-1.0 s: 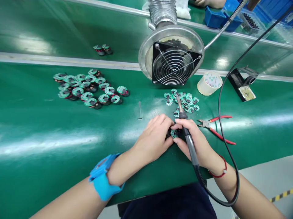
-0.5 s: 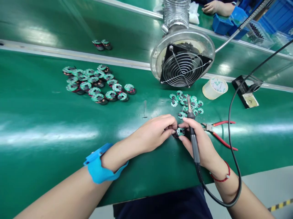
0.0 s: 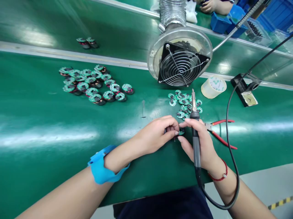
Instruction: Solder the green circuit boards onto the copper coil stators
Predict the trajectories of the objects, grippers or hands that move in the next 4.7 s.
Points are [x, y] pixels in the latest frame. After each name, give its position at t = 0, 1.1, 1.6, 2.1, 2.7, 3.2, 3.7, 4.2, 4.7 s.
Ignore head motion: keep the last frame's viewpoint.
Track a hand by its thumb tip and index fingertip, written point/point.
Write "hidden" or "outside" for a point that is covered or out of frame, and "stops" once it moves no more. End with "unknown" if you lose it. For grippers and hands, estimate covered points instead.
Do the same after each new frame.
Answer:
soldering iron: [196, 136] [230, 152] [224, 151] [227, 151] [191, 141] [192, 152] [208, 146] [227, 153] [224, 150]
right hand: [180, 136]/[182, 121] [214, 151]/[207, 135] [207, 149]/[201, 137] [207, 148]/[202, 131] [181, 134]/[177, 120] [183, 141]/[175, 128] [191, 134]/[190, 120] [208, 151]/[198, 140] [205, 148]/[198, 138]

